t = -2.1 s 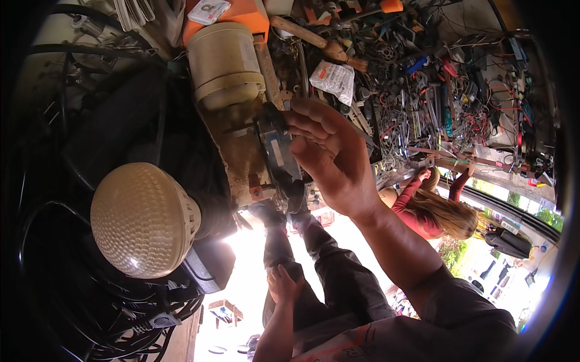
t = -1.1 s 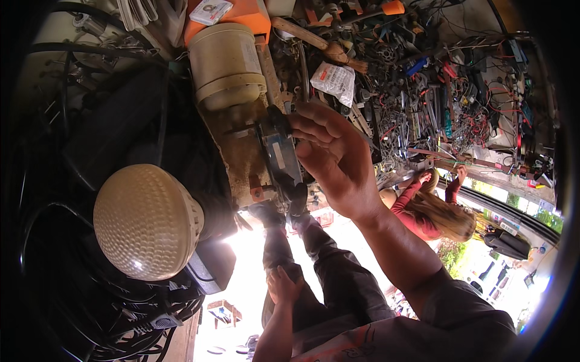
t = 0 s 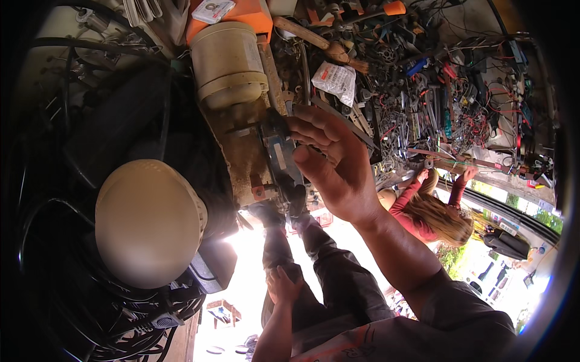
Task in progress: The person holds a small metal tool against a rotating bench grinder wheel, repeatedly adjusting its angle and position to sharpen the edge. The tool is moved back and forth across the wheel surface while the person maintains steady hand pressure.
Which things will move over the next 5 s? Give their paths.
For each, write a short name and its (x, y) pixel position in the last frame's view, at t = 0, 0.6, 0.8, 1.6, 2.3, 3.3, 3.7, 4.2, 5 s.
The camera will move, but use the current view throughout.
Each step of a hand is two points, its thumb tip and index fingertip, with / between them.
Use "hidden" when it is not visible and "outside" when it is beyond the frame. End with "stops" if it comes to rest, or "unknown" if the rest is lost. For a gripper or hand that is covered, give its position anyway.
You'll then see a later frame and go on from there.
black clamp wing knob: (298, 198) (298, 198) (288, 202) (294, 205) (299, 208) (299, 206) (299, 206) (298, 207) (292, 217)
small metal key: hidden hidden hidden hidden (280, 217) hidden hidden (287, 219) (290, 207)
left hand: (301, 279)/(276, 267) (290, 265)/(271, 255) (288, 226)/(269, 211) (261, 196)/(255, 194) (282, 206)/(284, 200) (271, 218)/(276, 214) (268, 220)/(268, 217) (282, 213)/(274, 199) (288, 209)/(283, 195)
right hand: (295, 155)/(298, 112) (296, 194)/(309, 166) (271, 206)/(292, 185) (240, 206)/(243, 193) (320, 195)/(312, 173) (291, 226)/(293, 199) (291, 230)/(295, 203) (308, 218)/(305, 200) (305, 218)/(293, 204)

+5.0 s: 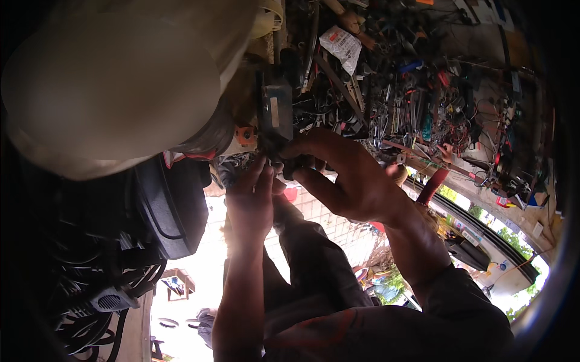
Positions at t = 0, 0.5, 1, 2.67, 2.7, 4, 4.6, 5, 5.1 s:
right hand: (298, 173)/(287, 154) (295, 180)/(284, 146) (295, 181)/(283, 148) (322, 139)/(336, 126) (323, 136)/(336, 124) (321, 140)/(326, 132) (319, 145)/(324, 140) (319, 136)/(325, 127) (316, 128)/(324, 116)

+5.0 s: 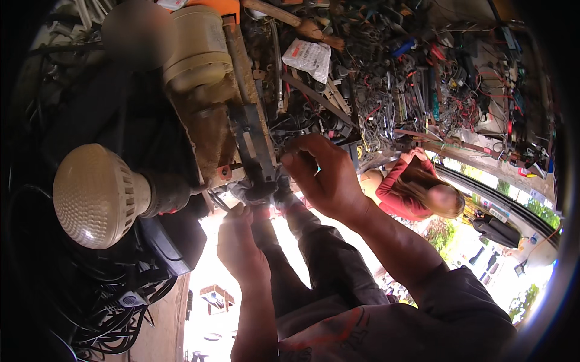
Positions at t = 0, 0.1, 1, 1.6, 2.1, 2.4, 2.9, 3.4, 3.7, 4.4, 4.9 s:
black clamp wing knob: (236, 115) (236, 115) (234, 117) (242, 115) (242, 115) (242, 115) (244, 114) (239, 110) (242, 109) (250, 110) (249, 111)
left hand: (245, 218)/(241, 202) (238, 221)/(234, 205) (248, 120)/(236, 130) (238, 136)/(230, 129) (235, 134)/(228, 129) (224, 138)/(218, 135) (239, 135)/(234, 127) (241, 134)/(241, 129) stops
right hand: (286, 161)/(292, 150) (278, 156)/(286, 142) (239, 125)/(238, 109) (318, 131)/(316, 116) (378, 244)/(380, 243) (394, 286)/(397, 290) (254, 133)/(251, 108) (239, 120)/(228, 105) (239, 121)/(233, 108) (240, 123)/(230, 107) (242, 121)/(226, 109)

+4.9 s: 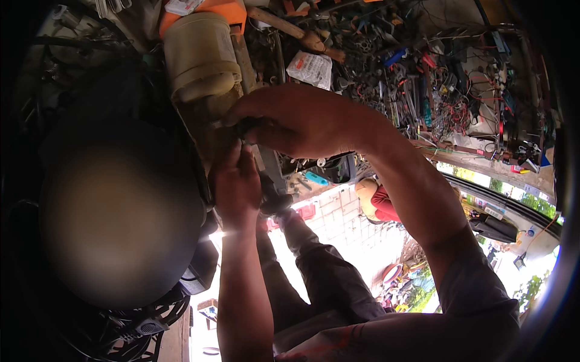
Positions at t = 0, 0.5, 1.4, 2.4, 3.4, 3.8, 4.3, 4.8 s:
dark metal key-machine carriage: (266, 161) (266, 161) (266, 161) (266, 161) (265, 159) (260, 152) (257, 141) (256, 139)
black clamp wing knob: (252, 124) (247, 125) (241, 127) (244, 125) (255, 121) (240, 108) (240, 78) (235, 79)
left hand: (246, 148)/(245, 140) (246, 148)/(246, 139) (248, 148)/(245, 142) (303, 243)/(293, 238) (281, 217)/(226, 183) (269, 211)/(227, 173) (271, 197)/(234, 175) (271, 197)/(225, 172)
right hand: (254, 134)/(236, 122) (256, 134)/(234, 123) (252, 141)/(255, 129) (274, 323)/(256, 298) (255, 138)/(262, 124) (235, 128)/(245, 117) (232, 99)/(236, 87) (232, 100)/(230, 90)

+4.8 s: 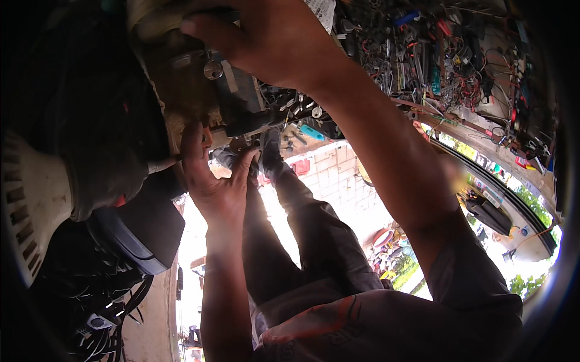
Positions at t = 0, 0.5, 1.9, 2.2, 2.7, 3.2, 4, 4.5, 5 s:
black clamp wing knob: (217, 15) (224, 32) (220, 22) (220, 22) (220, 22) (220, 22) (220, 22) hidden hidden
round-headed silver key: (213, 70) (213, 70) (213, 70) (213, 70) (213, 70) (213, 70) (211, 80) (213, 97) (213, 93)
small metal key: (237, 145) hidden hidden hidden (241, 152) (243, 155) hidden hidden hidden
left hand: (256, 153)/(199, 122) (195, 110)/(166, 60) (361, 224)/(354, 195) (368, 230)/(365, 205) (232, 151)/(231, 146) (237, 153)/(239, 149) (216, 91)/(204, 78) (234, 74)/(216, 72) (228, 82)/(209, 76)
right hand: (199, 29)/(200, 19) (197, 32)/(200, 24) (301, 156)/(308, 159) (282, 175)/(291, 175) (260, 133)/(255, 99) (252, 134)/(246, 101) (277, 31)/(284, 29) (167, 41)/(199, 30) (178, 27)/(209, 15)

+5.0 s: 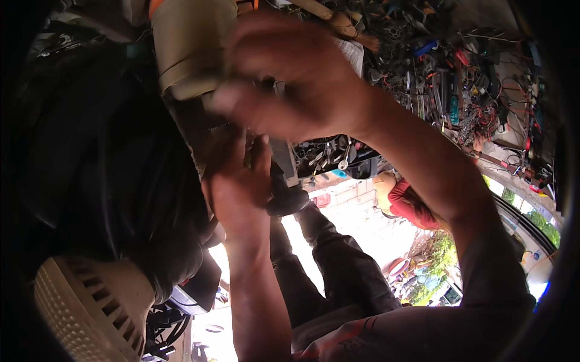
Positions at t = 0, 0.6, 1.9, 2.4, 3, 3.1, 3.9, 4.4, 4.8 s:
round-headed silver key: (251, 152) (251, 147) (254, 144) (252, 144) (255, 138) stops
left hand: (264, 140)/(245, 131) (262, 142)/(251, 125) (264, 140)/(246, 123) (263, 140)/(248, 123) (262, 140)/(245, 123) (262, 139)/(244, 121) (267, 139)/(250, 122) (251, 171)/(239, 147) (291, 209)/(246, 174)
right hand: (222, 103)/(251, 88) (278, 119)/(275, 68) (277, 113)/(272, 70) (270, 119)/(264, 76) (247, 69)/(273, 69) (205, 34)/(234, 72) (158, 104)/(227, 135) (332, 12)/(305, 41) (283, 46)/(284, 53)

